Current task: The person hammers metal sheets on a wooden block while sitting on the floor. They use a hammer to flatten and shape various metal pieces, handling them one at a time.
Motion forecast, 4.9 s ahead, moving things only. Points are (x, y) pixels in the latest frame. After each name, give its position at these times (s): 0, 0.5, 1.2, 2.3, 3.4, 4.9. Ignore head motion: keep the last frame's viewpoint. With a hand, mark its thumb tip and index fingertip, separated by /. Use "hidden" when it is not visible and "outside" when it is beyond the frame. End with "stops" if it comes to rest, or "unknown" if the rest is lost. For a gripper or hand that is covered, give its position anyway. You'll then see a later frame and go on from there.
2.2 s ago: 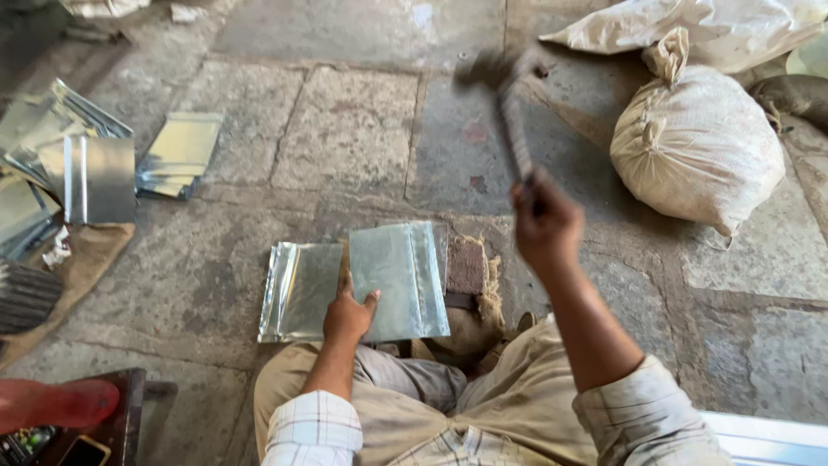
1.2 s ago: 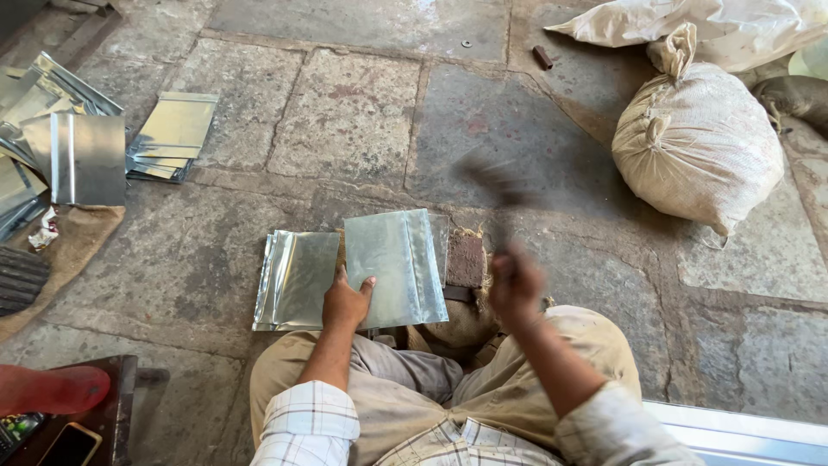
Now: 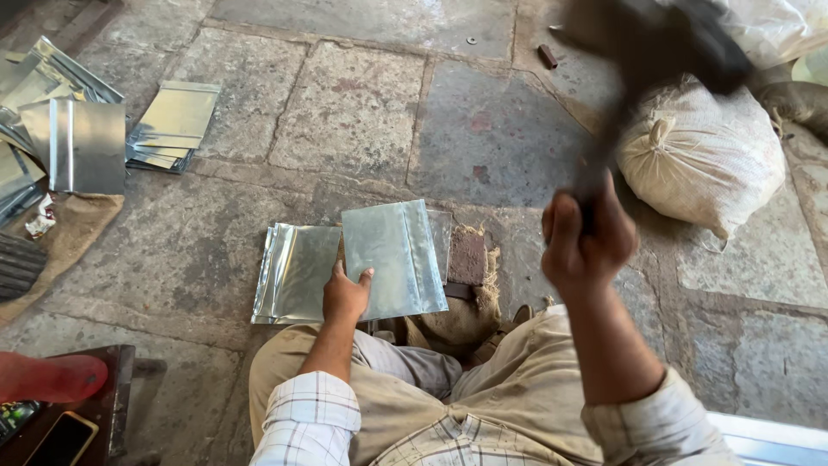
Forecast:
metal hammer: (618, 119) (493, 154) (474, 173) (453, 277) (460, 286) (601, 254)
ridged shiny metal sheet: (393, 259) (389, 256) (385, 253) (380, 249) (365, 239) (399, 253)
left hand: (372, 268)/(338, 259) (368, 267)/(341, 261) (368, 265)/(339, 270) (358, 259)/(331, 266) (346, 251)/(321, 261) (387, 269)/(363, 287)
right hand: (564, 206)/(557, 201) (511, 220)/(518, 199) (501, 237)/(506, 217) (467, 295)/(469, 289) (482, 317)/(484, 303) (556, 287)/(556, 282)

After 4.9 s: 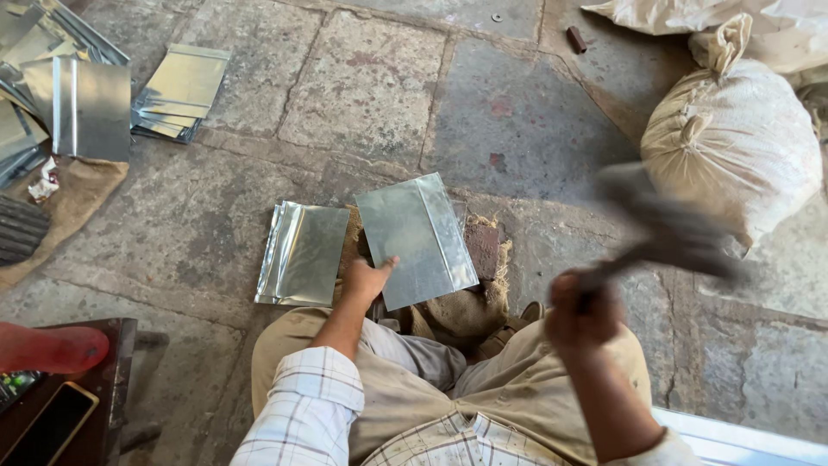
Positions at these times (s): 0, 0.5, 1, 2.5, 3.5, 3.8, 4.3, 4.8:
metal hammer: (631, 256) (529, 229) (494, 226) (549, 163) (480, 169) (473, 227) (496, 269) (497, 276)
ridged shiny metal sheet: (415, 239) (417, 238) (415, 239) (418, 247) (411, 249) (406, 249) (406, 223) (498, 142)
left hand: (401, 255)/(376, 271) (404, 255)/(379, 269) (404, 260)/(377, 278) (403, 266)/(378, 294) (395, 268)/(374, 288) (393, 268)/(375, 285) (375, 227)/(383, 227) (358, 200)/(352, 209)
right hand: (580, 287)/(580, 282) (529, 283)/(538, 268) (514, 266)/(517, 261) (524, 220)/(532, 209) (493, 217)/(502, 194) (488, 260)/(486, 230) (495, 294)/(493, 290) (489, 303)/(499, 289)

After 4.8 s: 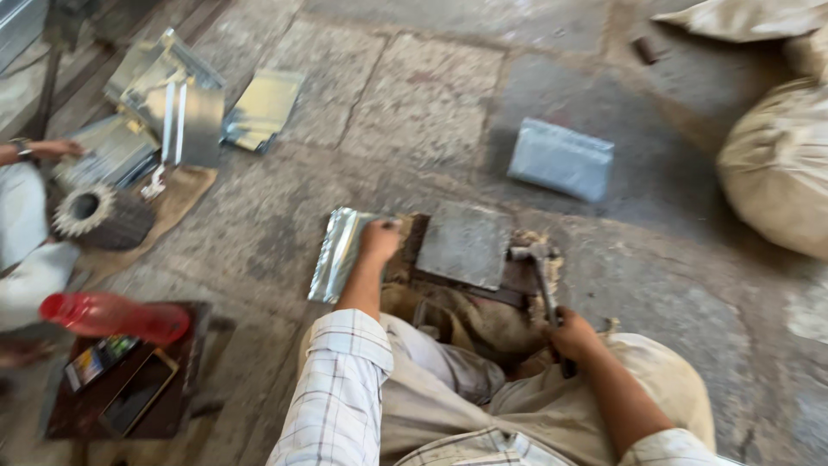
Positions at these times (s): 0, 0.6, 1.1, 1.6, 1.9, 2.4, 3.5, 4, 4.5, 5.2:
metal hammer: (549, 295) (556, 306) (566, 321) (559, 315) (547, 304) (538, 294) (544, 287) (550, 284) (545, 285) (557, 289)
ridged shiny metal sheet: (347, 255) (347, 255) (360, 259) (366, 253) (378, 200) (463, 243) (467, 259) (448, 254) (460, 248) (442, 263)
left hand: (409, 211)/(403, 219) (344, 250)/(331, 259) (355, 258)/(331, 264) (353, 253)/(336, 256) (368, 221)/(362, 219) (500, 254)/(497, 239) (448, 279)/(437, 279) (442, 289)/(433, 292) (449, 244)/(401, 224) (431, 246)/(406, 265)
right hand: (537, 323)/(550, 309) (540, 339)/(552, 342) (545, 343)/(565, 354) (536, 335)/(555, 346) (525, 320)/(542, 327) (521, 313)/(527, 304) (525, 304)/(525, 293) (536, 311)/(553, 276) (520, 313)/(555, 272) (531, 317)/(557, 284)

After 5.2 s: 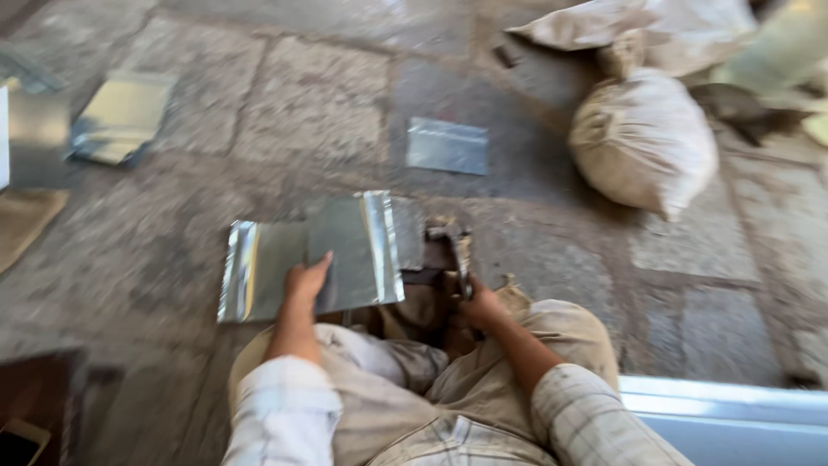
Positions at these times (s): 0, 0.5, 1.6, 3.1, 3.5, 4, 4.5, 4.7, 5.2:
metal hammer: (462, 263) (456, 266) (461, 267) (576, 218) (445, 275) (530, 222) (517, 190) (530, 227) (562, 211)
ridged shiny metal sheet: (354, 252) (307, 252) (310, 241) (330, 222) stops
left hand: (341, 241)/(317, 266) (299, 263)/(335, 268) (273, 267)/(288, 274) (290, 230)/(302, 246) (290, 232)/(300, 247) (290, 229)/(303, 245) stops
right hand: (444, 292)/(461, 259) (444, 294)/(450, 273) (451, 292)/(454, 291) (536, 252)/(545, 249) (418, 299)/(415, 291) (547, 261)/(558, 223) (503, 245)/(509, 251) (545, 239)/(550, 240) (521, 238)/(527, 234)

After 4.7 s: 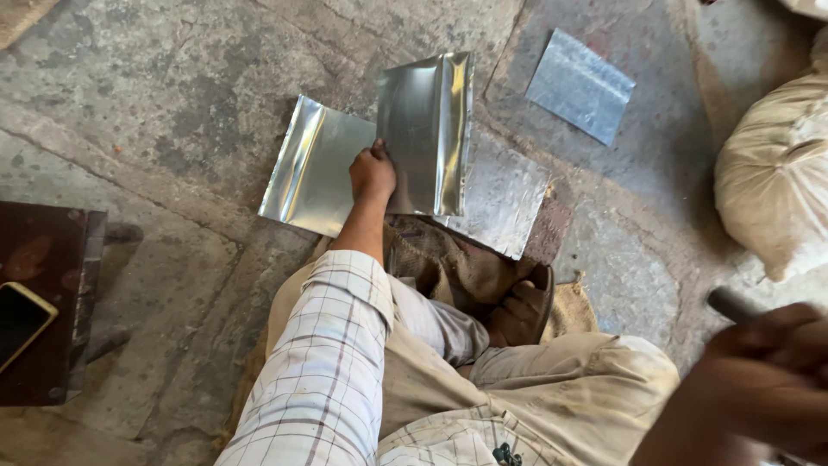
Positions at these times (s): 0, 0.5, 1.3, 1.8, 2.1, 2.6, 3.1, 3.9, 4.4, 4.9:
metal hammer: (770, 326) (797, 303) (612, 322) (732, 398) (551, 219) (491, 240) (539, 275) (536, 274) (551, 260) (605, 251)
ridged shiny metal sheet: (424, 135) (423, 135) (421, 136) (422, 135) (420, 136) (414, 138) (432, 159) (429, 181) (439, 173) (446, 153)
left hand: (379, 129)/(382, 145) (377, 129)/(380, 147) (376, 132)/(378, 152) (375, 132)/(378, 151) (378, 132)/(380, 151) (371, 132)/(371, 152) (413, 156)/(379, 169) (395, 193)/(393, 205) (415, 158)/(377, 166) (442, 160)/(383, 149)
right hand: (792, 359)/(798, 363) (703, 300)/(714, 298) (515, 293)/(533, 263) (624, 320)/(626, 314) (513, 289)/(534, 272) (500, 291)/(504, 276) (519, 303)/(523, 301) (516, 295)/(517, 296) (531, 308)/(540, 290) (770, 399)/(792, 390)

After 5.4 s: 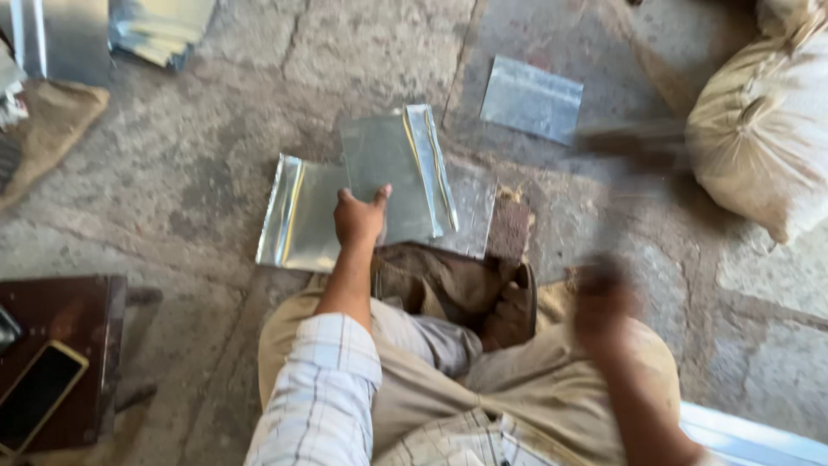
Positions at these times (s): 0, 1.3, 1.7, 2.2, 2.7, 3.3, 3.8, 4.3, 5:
metal hammer: (618, 207) (496, 247) (582, 250) (762, 257) (503, 239) (487, 261) (592, 252) (751, 238) (695, 194)
ridged shiny metal sheet: (399, 176) (406, 175) (412, 182) (416, 189) (423, 185) (421, 195) (420, 200) (423, 206) (420, 209)
left hand: (392, 181)/(347, 186) (397, 182)/(354, 184) (400, 188)/(362, 191) (404, 193)/(361, 186) (408, 190)/(365, 176) (406, 195)/(362, 178) (408, 203)/(362, 181) (411, 208)/(361, 181) (411, 215)/(363, 185)
right hand: (577, 276)/(590, 263) (502, 306)/(506, 292) (732, 300)/(760, 287) (675, 272)/(682, 262) (506, 301)/(515, 291) (503, 315)/(509, 309) (765, 303)/(780, 292) (664, 259)/(680, 254) (625, 268)/(631, 262)

